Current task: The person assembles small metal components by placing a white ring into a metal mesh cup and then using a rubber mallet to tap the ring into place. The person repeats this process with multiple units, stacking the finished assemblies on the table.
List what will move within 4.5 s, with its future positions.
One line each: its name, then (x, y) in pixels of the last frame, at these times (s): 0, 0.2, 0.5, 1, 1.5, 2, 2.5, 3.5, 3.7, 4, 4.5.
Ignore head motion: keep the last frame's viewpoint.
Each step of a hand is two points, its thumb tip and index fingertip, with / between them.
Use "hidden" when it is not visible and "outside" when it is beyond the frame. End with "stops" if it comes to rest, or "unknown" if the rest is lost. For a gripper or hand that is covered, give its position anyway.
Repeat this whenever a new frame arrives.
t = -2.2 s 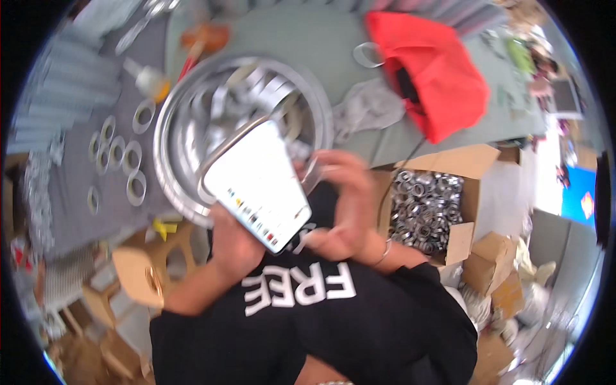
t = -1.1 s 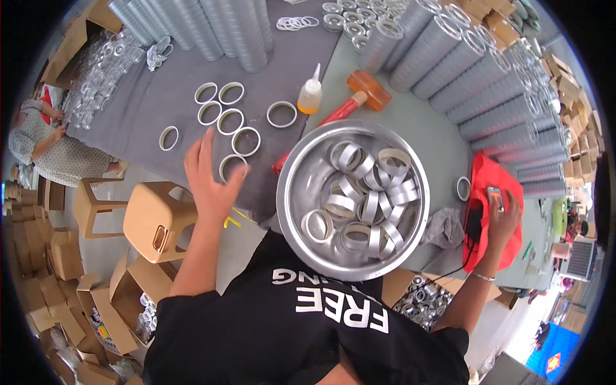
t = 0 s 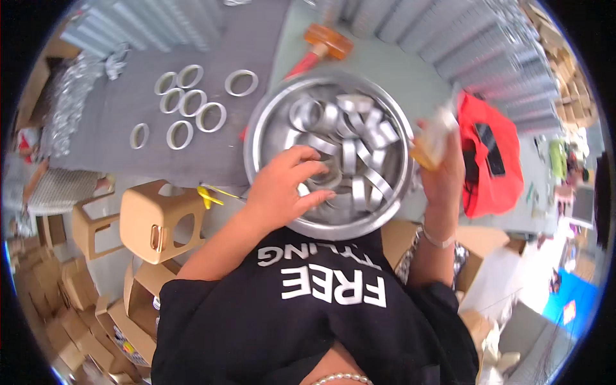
glue squeeze bottle: (434, 140) (448, 157) (432, 103) (430, 100) (453, 167) (460, 192) (465, 201) (422, 280) (412, 278) (407, 275) (437, 263)
silver ring: hidden hidden hidden hidden (324, 152) (331, 149) (329, 147) (346, 211) (347, 212) (353, 215) (368, 229)
left hand: (328, 194)/(325, 168) (259, 155)/(251, 141) (179, 148)/(172, 140) (232, 174)/(235, 172) (322, 167)/(315, 159) (319, 191)/(322, 160) (319, 164)/(323, 131) (321, 190)/(350, 195) (326, 194)/(351, 195) (352, 220)/(348, 191) (355, 264)/(365, 196)
right hand: (445, 131)/(437, 114) (449, 154)/(455, 141) (428, 98)/(440, 89) (419, 105)/(429, 95) (456, 175)/(459, 156) (457, 197)/(448, 167) (463, 204)/(451, 180) (392, 305)/(448, 261) (383, 292)/(431, 259) (389, 272)/(422, 259) (417, 284)/(449, 240)

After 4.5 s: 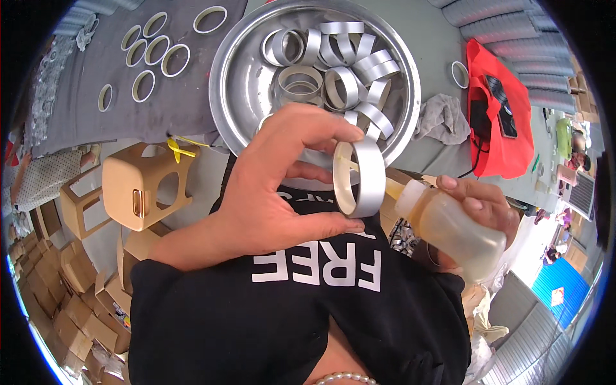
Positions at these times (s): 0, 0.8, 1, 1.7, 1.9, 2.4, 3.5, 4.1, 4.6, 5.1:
glue squeeze bottle: (452, 227) (439, 140) (462, 138) (472, 153) (472, 199) (407, 250) (429, 149) (457, 89) (431, 58) (447, 75)
silver ring: (359, 177) (378, 197) (227, 96) (172, 97) stops
silver ring: (276, 132) (276, 132) (276, 132) (281, 133) (300, 151) (316, 175) (338, 198) (223, 168) (250, 129) (134, 156)
left hand: (344, 223)/(354, 130) (354, 207)/(382, 187) (244, 129)/(214, 75) (286, 154)/(274, 116) (284, 146)/(300, 122) (283, 148)/(323, 159) (320, 215)/(344, 159) (222, 159)/(229, 138) (234, 115)/(248, 100) (144, 140)/(147, 128)
right hand: (426, 253)/(472, 199) (474, 134)/(427, 118) (488, 144)/(452, 115) (496, 175)/(481, 133) (474, 243)/(491, 173) (384, 237)/(417, 232) (461, 146)/(422, 116) (455, 93)/(458, 69) (413, 62)/(436, 55) (372, 131)/(379, 126)

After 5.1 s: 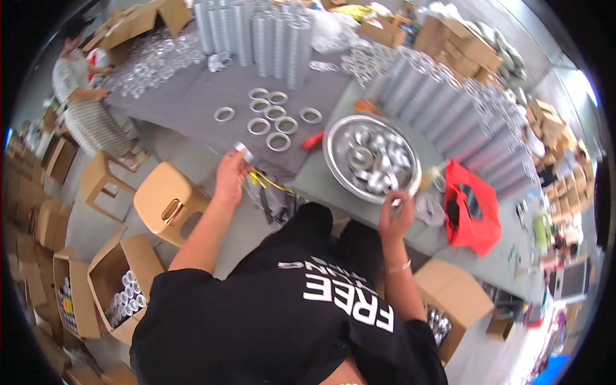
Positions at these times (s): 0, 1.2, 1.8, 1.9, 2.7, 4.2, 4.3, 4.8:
silver ring: (244, 152) (199, 99) (222, 95) stops
silver ring: (224, 115) (224, 115) (224, 115) (224, 115) (224, 115) (223, 115) (224, 114) (195, 104)
left hand: (248, 152)/(249, 150) (199, 124)/(195, 126) (214, 124)/(216, 102) (203, 125)/(211, 103) (195, 121)/(208, 101) (188, 130)/(207, 102) (187, 136)/(207, 110) (189, 122)/(207, 108)
right hand: (387, 199)/(391, 194) (273, 250)/(279, 252) (239, 240)/(253, 250) (230, 239)/(249, 252) (223, 217)/(228, 212) (223, 135)/(241, 123) (223, 134)/(242, 124) (194, 130)/(210, 113)

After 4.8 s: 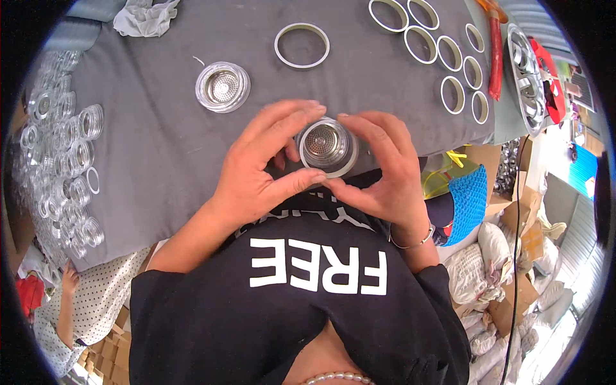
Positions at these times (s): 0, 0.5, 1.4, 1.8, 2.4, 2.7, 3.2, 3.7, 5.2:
silver ring: (301, 45) (301, 45) (345, 44) (360, 136) (325, 142) (318, 147) (342, 133) (342, 133) hidden
silver ring: (452, 94) (452, 94) (452, 94) (452, 94) (452, 94) (452, 94) (454, 96) (416, 93) (334, 145)
clear cup with metal mesh: (222, 87) (222, 87) (319, 138) (325, 141) (325, 140) (319, 146) (343, 132) (343, 132) hidden
clear cup with metal mesh: hidden hidden hidden hidden hidden hidden (97, 183) (132, 143) (335, 144)
left hand: (322, 179)/(318, 111) (315, 174)/(319, 115) (316, 162)/(314, 95) (332, 178)/(322, 101) (316, 169)/(319, 110) (310, 170)/(316, 112) (177, 204)/(125, 197) (153, 144)/(120, 137) (324, 173)/(326, 110)
right hand: (336, 176)/(348, 120) (333, 169)/(340, 120) (332, 66)/(356, 27) (351, 169)/(376, 101) (324, 172)/(338, 113) (317, 173)/(335, 114) (434, 99)/(472, 98) (401, 103)/(430, 79) (328, 172)/(351, 113)

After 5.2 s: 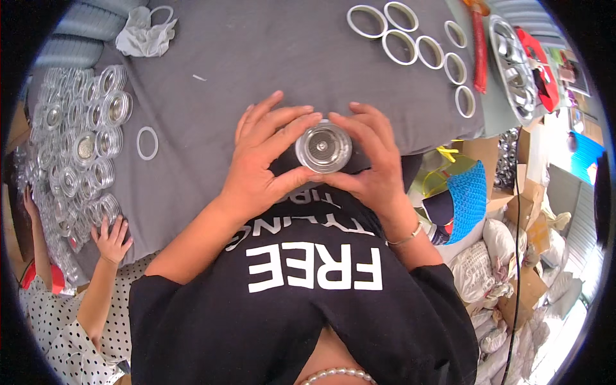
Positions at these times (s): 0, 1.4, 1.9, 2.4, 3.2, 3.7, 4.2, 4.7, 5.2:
silver ring: (399, 47) (375, 78) (396, 82) (386, 118) (379, 90) (379, 89) (375, 87) (389, 94) (340, 150)
clear cup with metal mesh: hidden (212, 137) (326, 146) (328, 145) (328, 145) (328, 145) (328, 145) hidden hidden
clear cup with metal mesh: hidden hidden hidden hidden (104, 148) (104, 148) (108, 144) (305, 155) (327, 147)
left hand: (314, 175)/(312, 116) (227, 155)/(201, 117) (330, 178)/(331, 110) (326, 184)/(325, 111) (50, 179)/(45, 181) (58, 181)/(54, 192) (127, 131)/(101, 138) (305, 176)/(292, 116) (318, 179)/(307, 103)
right hand: (318, 174)/(335, 117) (364, 91)/(386, 63) (379, 102)/(406, 65) (361, 142)/(398, 90) (370, 102)/(400, 71) (368, 99)/(398, 68) (367, 97)/(400, 71) (373, 109)/(403, 79) (335, 179)/(362, 110)

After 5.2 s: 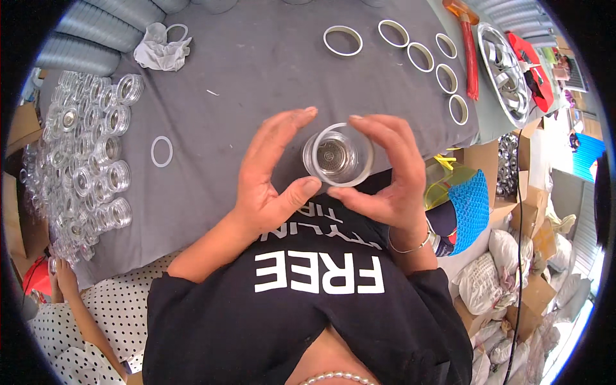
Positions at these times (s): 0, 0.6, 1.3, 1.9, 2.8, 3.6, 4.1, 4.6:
silver ring: (342, 155) (332, 159) (325, 160) (325, 160) hidden hidden hidden hidden
silver ring: (343, 40) (343, 40) (343, 40) (352, 44) (400, 106) (325, 165) (322, 166) (361, 145)
clear cup with metal mesh: hidden hidden hidden (166, 145) (335, 158) (327, 162) (323, 165) (360, 144)
clear cup with metal mesh: hidden hidden hidden (132, 140) (132, 140) (132, 140) (132, 140) (146, 129)
left hand: (323, 183)/(312, 116) (319, 185)/(323, 136) (263, 170)/(231, 115) (178, 162)/(169, 153) (346, 192)/(335, 112) (322, 190)/(322, 132) (321, 195)/(323, 133) (159, 134)/(123, 131)
right hand: (339, 184)/(360, 121) (319, 194)/(341, 132) (349, 156)/(361, 96) (336, 51)/(355, 32) (387, 133)/(403, 79) (323, 196)/(339, 130) (322, 202)/(337, 130) (457, 111)/(471, 106)

